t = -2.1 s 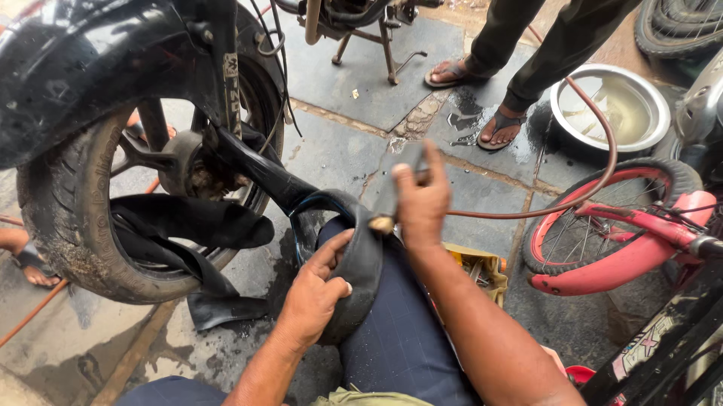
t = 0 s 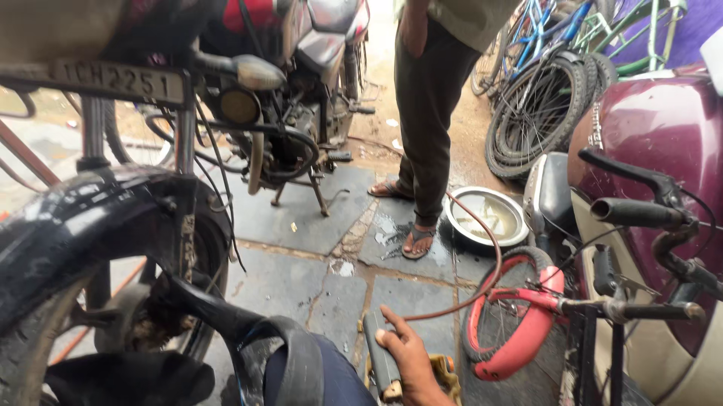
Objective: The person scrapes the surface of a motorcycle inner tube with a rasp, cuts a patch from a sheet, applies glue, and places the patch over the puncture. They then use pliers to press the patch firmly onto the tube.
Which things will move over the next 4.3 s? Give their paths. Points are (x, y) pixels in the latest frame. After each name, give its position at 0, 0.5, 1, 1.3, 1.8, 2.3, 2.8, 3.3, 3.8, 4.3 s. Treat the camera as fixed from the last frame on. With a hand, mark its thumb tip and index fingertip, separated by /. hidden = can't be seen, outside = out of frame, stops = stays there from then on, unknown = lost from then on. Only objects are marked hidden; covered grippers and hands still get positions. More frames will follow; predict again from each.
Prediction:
dark rasp block with wooden core: (380, 355) (350, 359) (352, 358) (374, 341) (380, 339) (385, 337) (391, 334) (340, 375) (339, 341) (337, 330)
black rubber inner tube: hidden hidden hidden (299, 322) (299, 321) (299, 321) (300, 321) (300, 311) stops
right hand: (380, 337)/(381, 314) (369, 366)/(356, 325) (366, 371)/(361, 331) (375, 351)/(379, 303) unknown

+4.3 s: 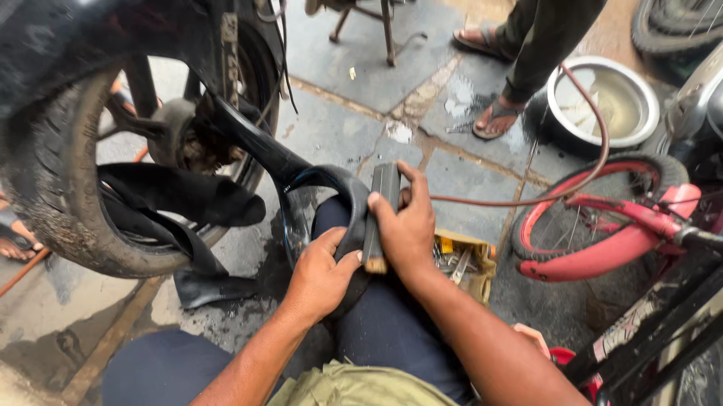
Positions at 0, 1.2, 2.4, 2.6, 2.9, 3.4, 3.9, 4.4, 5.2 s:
dark rasp block with wooden core: (381, 217) (379, 279) (391, 179) (368, 268) (408, 171) (378, 280) (374, 260) (374, 257) (398, 227)
left hand: (359, 253)/(357, 240) (353, 264)/(360, 243) (337, 270)/(349, 234) (334, 273)/(350, 238) (345, 275)/(352, 239) (358, 256)/(359, 239) (354, 248)/(353, 231) (356, 250)/(360, 230) (357, 245)/(354, 221)
right hand: (380, 203)/(405, 174) (373, 237)/(401, 196) (396, 158)/(427, 137) (363, 219)/(392, 183) (405, 166)/(434, 138) (369, 249)/(393, 202) (367, 244)/(387, 202) (362, 218)/(389, 169) (394, 191)/(421, 154)

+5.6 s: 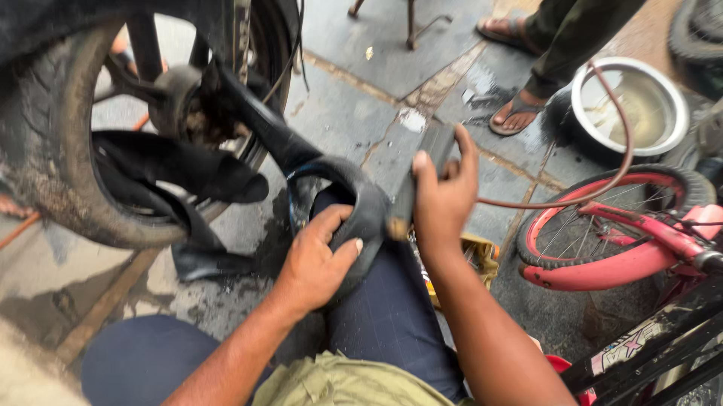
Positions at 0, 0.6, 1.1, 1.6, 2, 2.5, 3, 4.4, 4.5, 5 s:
dark rasp block with wooden core: (418, 180) (376, 274) (369, 256) (377, 226) (373, 259) (376, 227) (374, 202) (378, 231) (394, 190) (412, 167)
right hand: (412, 170)/(448, 141) (389, 207)/(416, 172) (367, 218)/(394, 175) (368, 201)/(397, 161) (368, 226)/(397, 182) (372, 214)/(398, 174) (373, 193)/(398, 159) (378, 209)/(405, 171) (396, 171)/(423, 143) (415, 158)/(446, 133)

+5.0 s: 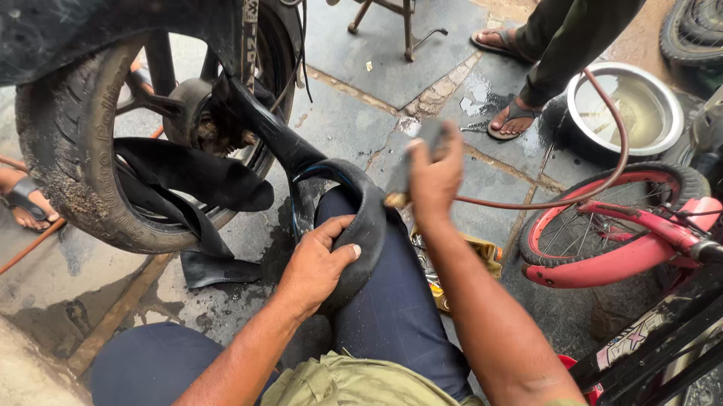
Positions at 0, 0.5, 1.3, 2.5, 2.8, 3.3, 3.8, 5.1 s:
dark rasp block with wooden core: (412, 164) (381, 265) (431, 217) (384, 259) (426, 168) (412, 197) (440, 164) (403, 205)
black rubber inner tube: (355, 183) (350, 180) (356, 170) (359, 177) (357, 173) (349, 177) (339, 179) (351, 179)
left hand: (358, 250)/(366, 224) (364, 253)/(369, 237) (358, 253)/(360, 238) (359, 249)/(367, 221) (354, 255)/(358, 216) (343, 269)/(349, 219) (328, 267)/(335, 221) (350, 241)/(353, 215)
right hand: (415, 154)/(444, 130) (374, 229)/(405, 185) (431, 201)/(459, 170) (377, 222)/(407, 178) (422, 154)/(454, 132) (409, 165)/(439, 141) (427, 150)/(456, 120) (398, 178)/(435, 146)

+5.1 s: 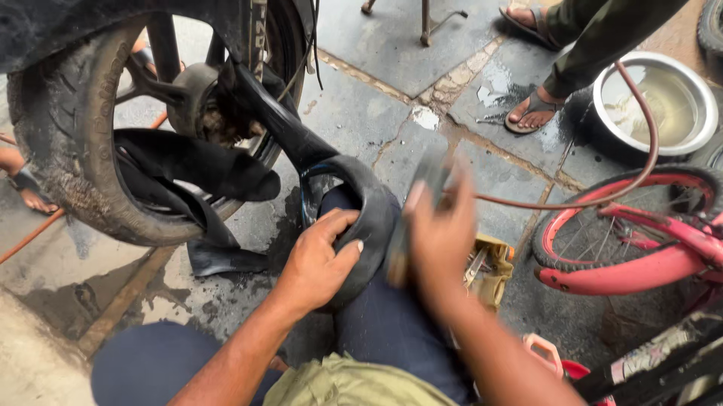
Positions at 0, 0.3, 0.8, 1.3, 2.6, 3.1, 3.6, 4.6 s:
dark rasp block with wooden core: (415, 214) (392, 175) (484, 270) hidden (481, 281) (450, 258) hidden hidden
black patch sheet with white lettering: hidden hidden hidden hidden (338, 250) (316, 295) (323, 292) (308, 294)
large brass-handled scissors: (472, 275) (472, 275) (472, 275) (472, 275) (472, 275) (472, 275) (460, 281) (449, 289)
left hand: (356, 244)/(360, 217) (356, 246)/(360, 218) (363, 217)/(361, 188) (289, 308)/(278, 277) (340, 262)/(351, 281) (307, 302)/(322, 300) (317, 295)/(330, 297) (305, 306)/(308, 304)
right hand: (408, 181)/(450, 149) (401, 159)/(426, 131) (480, 272)/(483, 263) (445, 235)/(447, 223) (471, 236)/(476, 234) (449, 249)/(463, 258) (477, 269)/(489, 274) (476, 274)/(473, 276)

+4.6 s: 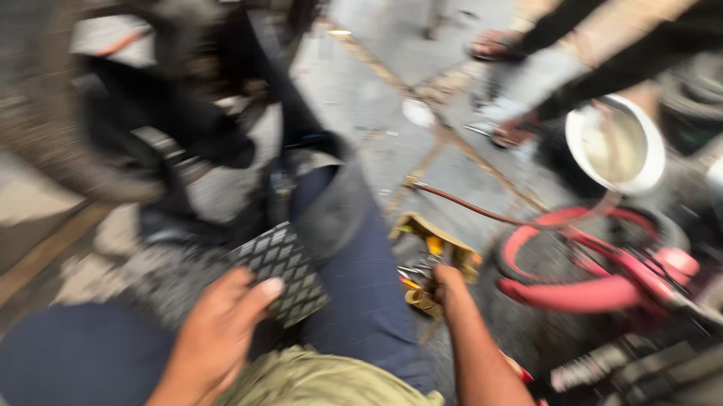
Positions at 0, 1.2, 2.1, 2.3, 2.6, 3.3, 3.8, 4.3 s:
black patch sheet with white lettering: (280, 273) (322, 207) (400, 264) (392, 277) (322, 157) (366, 167) (369, 166) (382, 136)
large brass-handled scissors: (423, 282) (326, 221) (505, 225) (467, 197) (472, 259) (385, 277) (380, 280) (403, 267)
left hand: (276, 285)/(279, 284) (331, 231)/(309, 222) (369, 268)/(373, 244) (394, 297)/(395, 286) (335, 184)/(342, 180) (376, 197)/(373, 193) (375, 198)/(366, 195) (385, 156)/(380, 163)
right hand: (437, 273)/(434, 275) (351, 264)/(356, 227) (432, 257)/(443, 228) (410, 242)/(413, 207) (414, 280)/(422, 241) (365, 314)/(378, 268) (366, 314)/(378, 272) (377, 302)/(388, 258)

